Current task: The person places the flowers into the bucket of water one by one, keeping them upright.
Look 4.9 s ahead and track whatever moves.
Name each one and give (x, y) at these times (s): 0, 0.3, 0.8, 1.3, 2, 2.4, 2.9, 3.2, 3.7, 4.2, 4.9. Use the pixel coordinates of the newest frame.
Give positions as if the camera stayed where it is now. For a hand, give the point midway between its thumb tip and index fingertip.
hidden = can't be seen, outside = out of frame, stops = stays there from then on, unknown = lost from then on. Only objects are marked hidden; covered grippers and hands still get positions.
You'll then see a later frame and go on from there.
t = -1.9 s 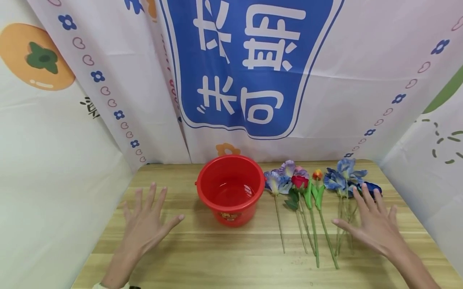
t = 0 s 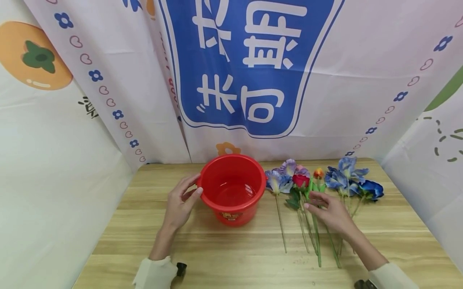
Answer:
red rose: (301, 185) (301, 185) (301, 185) (304, 178) (303, 157) (298, 144) (289, 128) (279, 120) (264, 115) (245, 123) (226, 138)
right hand: (300, 198) (299, 198) (296, 202) (299, 197) (296, 174) (290, 162) (278, 149) (268, 142) (253, 137) (237, 144) (221, 158)

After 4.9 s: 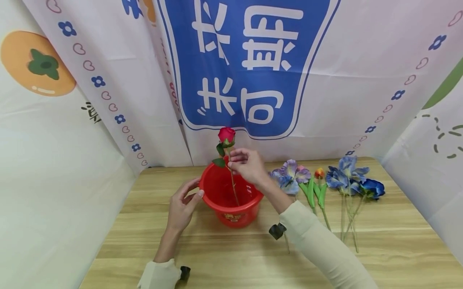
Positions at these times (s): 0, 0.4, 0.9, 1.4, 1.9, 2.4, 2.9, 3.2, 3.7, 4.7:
red rose: (227, 140) (222, 148) (221, 159) stops
light blue iris: (287, 185) (287, 185) (287, 185) (287, 185) (287, 185) (287, 185) (287, 185) (287, 185) (280, 182) (282, 159)
right hand: (222, 160) (218, 167) (223, 164) (253, 158) (273, 170) (278, 184) (276, 195) (274, 199) (272, 201) (275, 177)

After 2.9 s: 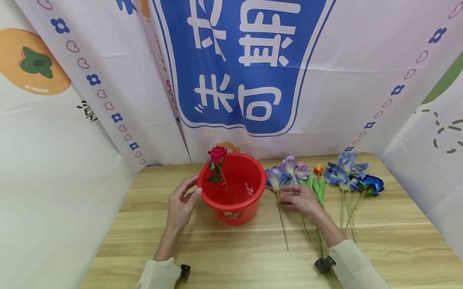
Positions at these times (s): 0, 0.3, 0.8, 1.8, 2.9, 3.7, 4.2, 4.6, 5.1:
light blue iris: (277, 181) (277, 181) (277, 180) (279, 157) (258, 121) (238, 128) (231, 138) (231, 139) (233, 144)
right hand: (275, 192) (273, 196) (271, 199) (274, 174) (251, 144) (232, 149) (227, 156) (227, 159) (234, 160)

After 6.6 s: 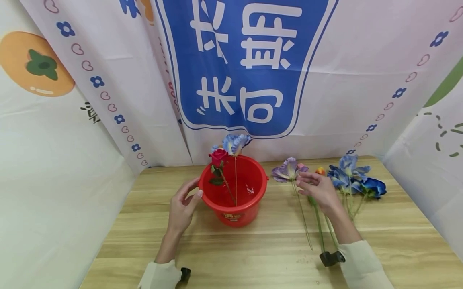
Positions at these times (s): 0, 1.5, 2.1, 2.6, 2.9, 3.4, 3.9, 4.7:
purple iris: (291, 170) (287, 173) (289, 158) (287, 142) (286, 133) (274, 115) (261, 96) (239, 98)
right hand: (291, 177) (291, 192) (290, 182) (286, 169) (283, 161) (271, 147) (256, 133) (235, 134)

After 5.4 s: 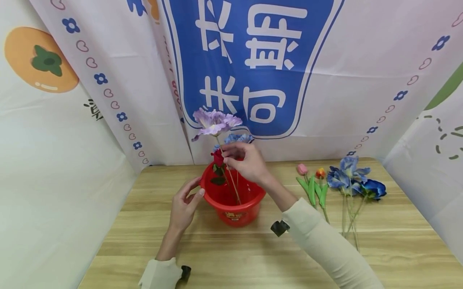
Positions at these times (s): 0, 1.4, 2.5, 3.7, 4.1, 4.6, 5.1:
purple iris: (215, 124) (203, 151) (200, 158) stops
right hand: (217, 155) (211, 174) (218, 170) (292, 165) (311, 175) (311, 187) (309, 191)

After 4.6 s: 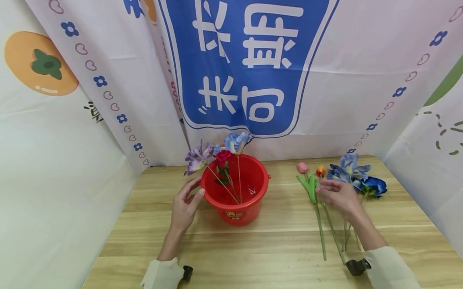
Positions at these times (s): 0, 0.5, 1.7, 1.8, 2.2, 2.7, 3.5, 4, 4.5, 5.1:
pink tulip: (313, 193) (313, 193) (310, 180) (310, 179) (307, 168) (303, 156) (291, 131) (278, 121) (269, 125) (262, 141)
right hand: (311, 185) (309, 190) (305, 182) (305, 181) (302, 171) (297, 159) (284, 137) (272, 126) (263, 129) (256, 145)

